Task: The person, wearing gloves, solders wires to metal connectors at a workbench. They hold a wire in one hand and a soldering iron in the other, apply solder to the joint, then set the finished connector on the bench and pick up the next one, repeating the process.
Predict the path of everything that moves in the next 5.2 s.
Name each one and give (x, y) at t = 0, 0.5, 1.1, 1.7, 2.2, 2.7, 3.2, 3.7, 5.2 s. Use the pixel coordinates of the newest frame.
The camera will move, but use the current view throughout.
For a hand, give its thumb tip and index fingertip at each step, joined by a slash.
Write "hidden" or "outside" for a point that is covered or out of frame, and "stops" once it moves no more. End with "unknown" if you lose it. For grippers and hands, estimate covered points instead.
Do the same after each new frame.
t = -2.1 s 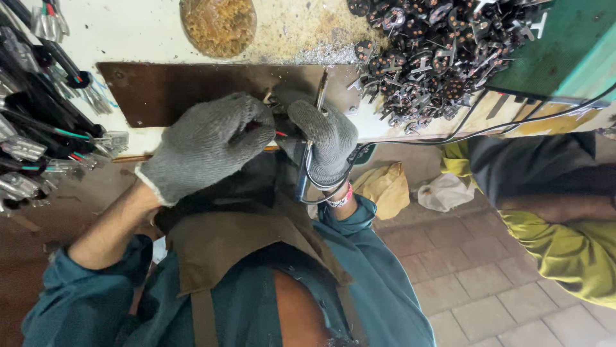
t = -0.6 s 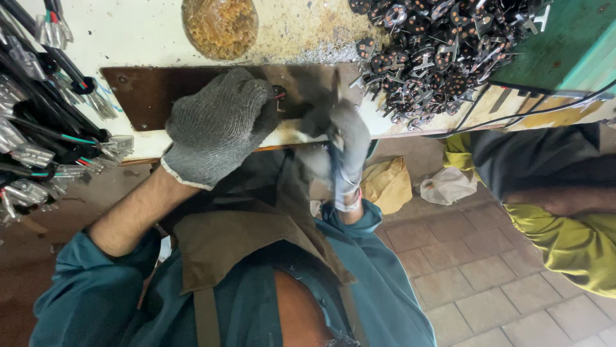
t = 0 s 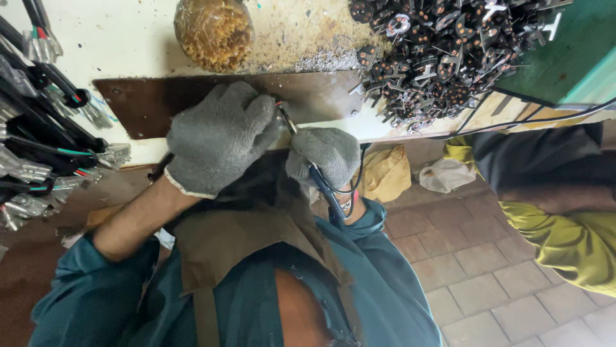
blue-handled soldering iron: (310, 162) (313, 158) (305, 163) (306, 164) (350, 159) (343, 150) (325, 144) (382, 185) (350, 139)
left hand: (274, 119)/(264, 110) (278, 124)/(272, 106) (274, 140)/(270, 116) (268, 136)/(268, 114) (272, 118)/(270, 106) (274, 119)/(276, 101) (265, 122)/(259, 108) (260, 121)/(257, 109) (366, 144)/(413, 97)
right hand: (293, 149)/(299, 138) (298, 152)/(301, 145) (293, 145)/(291, 153) (292, 147)/(294, 140) (303, 131)/(314, 128) (321, 109)/(341, 120) (305, 123)/(307, 109) (378, 138)/(387, 121) (334, 122)/(342, 115)

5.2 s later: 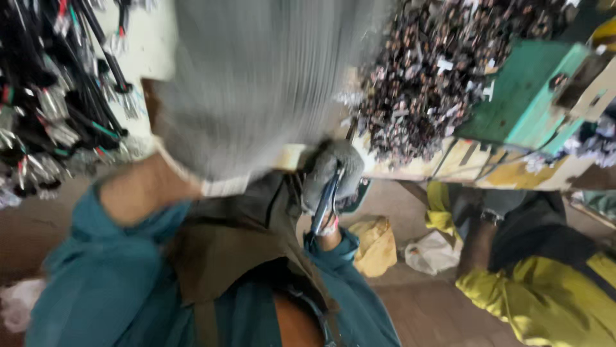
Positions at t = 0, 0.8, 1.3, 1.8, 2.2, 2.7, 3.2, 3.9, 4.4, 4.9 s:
blue-handled soldering iron: (338, 172) (390, 193) (314, 179) (317, 171) (322, 172) (327, 177) (338, 167) (338, 162) (332, 184) (313, 185)
black cable with colored wires: hidden (283, 171) (260, 143) (261, 152) (271, 158) (267, 151) (280, 158) (212, 94) (277, 113) (279, 114)
round black metal connector: (309, 114) (309, 114) (309, 114) (309, 114) (309, 114) (309, 114) (309, 114) (309, 114) (285, 114) (286, 115)
left hand: (351, 117)/(382, 78) (249, 185)/(258, 166) (252, 151)/(249, 141) (258, 155)/(255, 147) (262, 166)/(261, 152) (262, 159)/(259, 149) (275, 167)/(269, 162) (222, 94)/(206, 91) (273, 134)/(269, 123) (280, 131)/(274, 121)
right hand: (325, 155)/(332, 150) (346, 161)/(361, 156) (277, 161)/(290, 146) (270, 162)/(306, 150) (276, 167)/(300, 154) (279, 170)/(313, 151) (289, 167)/(328, 146) (308, 136)/(336, 133) (309, 156)/(319, 148) (301, 175)/(304, 164)

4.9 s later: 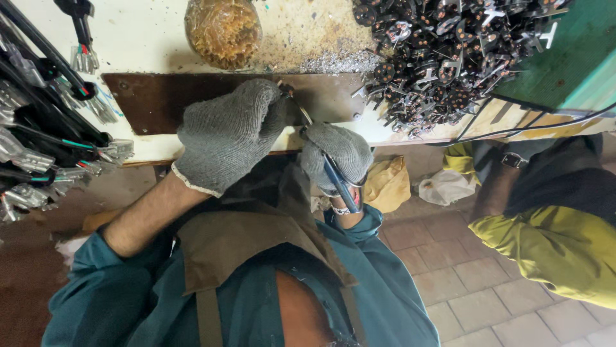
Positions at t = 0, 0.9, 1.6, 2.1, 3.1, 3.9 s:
blue-handled soldering iron: (324, 157) (322, 157) (311, 156) (388, 180) (289, 159) (324, 155)
black cable with colored wires: (278, 87) hidden hidden hidden (279, 94) (267, 118)
round black metal connector: (286, 91) (287, 90) (286, 89) (287, 90) (286, 92) (284, 107)
left hand: (281, 108)/(273, 97) (287, 116)/(279, 101) (284, 127)/(280, 98) (283, 111)/(279, 94) (280, 102)/(270, 93) (270, 137)/(265, 113)
right hand: (310, 146)/(313, 134) (308, 146)/(312, 134) (297, 148)/(296, 134) (358, 142)/(364, 135) (269, 140)/(279, 134) (286, 142)/(292, 132)

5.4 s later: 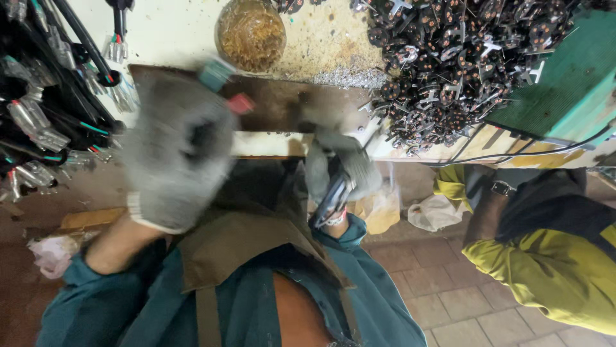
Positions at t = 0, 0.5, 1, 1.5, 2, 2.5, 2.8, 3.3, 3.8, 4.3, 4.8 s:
blue-handled soldering iron: (350, 172) (341, 160) (317, 155) (323, 153) (324, 152) (318, 176) (309, 181) (319, 174) (311, 174) (306, 175) (376, 205)
black cable with colored wires: (214, 96) (203, 83) (281, 139) (288, 116) stops
round black metal connector: (216, 71) (188, 43) (287, 114) stops
left hand: (231, 107)/(226, 102) (220, 103)/(207, 98) (274, 149)/(275, 132) (283, 126)/(279, 114) (282, 123)/(279, 111) (285, 122)/(280, 109) (279, 135)/(284, 114) (287, 134)/(285, 115) (285, 131)/(285, 114) (286, 133)/(286, 112) (281, 122)/(283, 111)
right hand: (313, 136)/(327, 128) (314, 130)/(321, 133) (290, 141)/(305, 133) (289, 132)/(303, 115) (287, 132)/(306, 118) (302, 163)/(314, 155) (298, 171)/(301, 160) (306, 161)/(311, 154) (299, 163)/(304, 158) (292, 168)/(299, 157) (329, 157)/(343, 149)

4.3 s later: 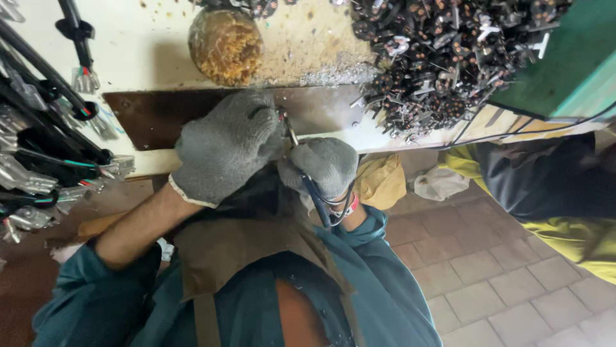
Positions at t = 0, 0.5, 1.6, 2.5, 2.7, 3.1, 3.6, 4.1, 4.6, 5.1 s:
blue-handled soldering iron: (303, 173) (377, 199) (360, 161) (327, 159) (308, 159) (319, 164) (346, 156) (338, 158) (383, 164) (328, 163)
black cable with colored wires: (280, 116) (275, 117) (257, 115) (272, 118) (258, 123) (236, 129) hidden hidden hidden hidden
round black metal connector: (282, 113) (278, 113) (261, 111) (276, 114) (279, 118) (283, 124) hidden hidden hidden hidden
black cable with colored wires: hidden hidden hidden hidden hidden hidden hidden hidden (293, 164) (266, 141)
left hand: (277, 135)/(274, 115) (271, 125)/(271, 115) (258, 130)/(251, 121) (267, 130)/(259, 126) (272, 132)/(265, 121) (227, 144)/(219, 127) (359, 167)/(408, 155) (79, 24)/outside (250, 194)/(248, 162) (266, 152)/(260, 137)
right hand: (288, 167)/(294, 156) (325, 153)/(338, 145) (320, 122)/(347, 127) (301, 151)/(303, 142) (287, 152)/(286, 152) (306, 138)/(301, 129) (327, 142)/(329, 132) (331, 141)/(328, 132) (366, 141)/(346, 130) (307, 143)/(321, 134)

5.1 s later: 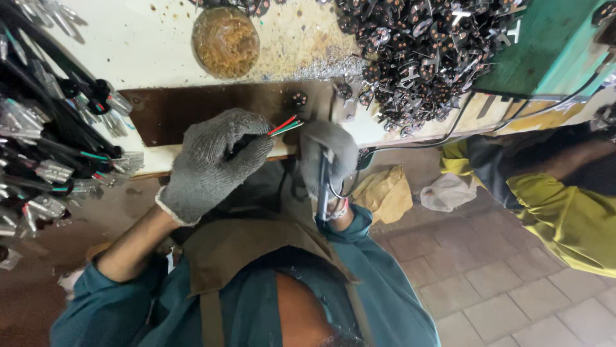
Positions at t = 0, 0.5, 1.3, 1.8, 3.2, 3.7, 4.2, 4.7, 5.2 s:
blue-handled soldering iron: (325, 157) (337, 153) (330, 160) (342, 149) (334, 166) (315, 165) stops
black cable with colored wires: (265, 135) (270, 135) (271, 161) (283, 148) (265, 110) (268, 110) (274, 108) (273, 105) hidden
round black metal connector: (299, 98) (299, 98) (299, 98) (299, 98) (273, 104) stops
left hand: (265, 146)/(259, 132) (269, 147)/(267, 130) (269, 160)/(269, 159) (278, 161)/(275, 155) (258, 125)/(256, 117) (265, 124)/(258, 113) (272, 128)/(265, 118) (268, 129)/(265, 106) (272, 127)/(266, 110)
right hand: (305, 139)/(317, 130) (282, 145)/(295, 135) (273, 172)/(288, 151) (291, 145)/(330, 126) (316, 137)/(311, 131) (296, 152)/(301, 140) (291, 157)/(296, 144) (297, 151)/(299, 143) (295, 143)/(297, 139)

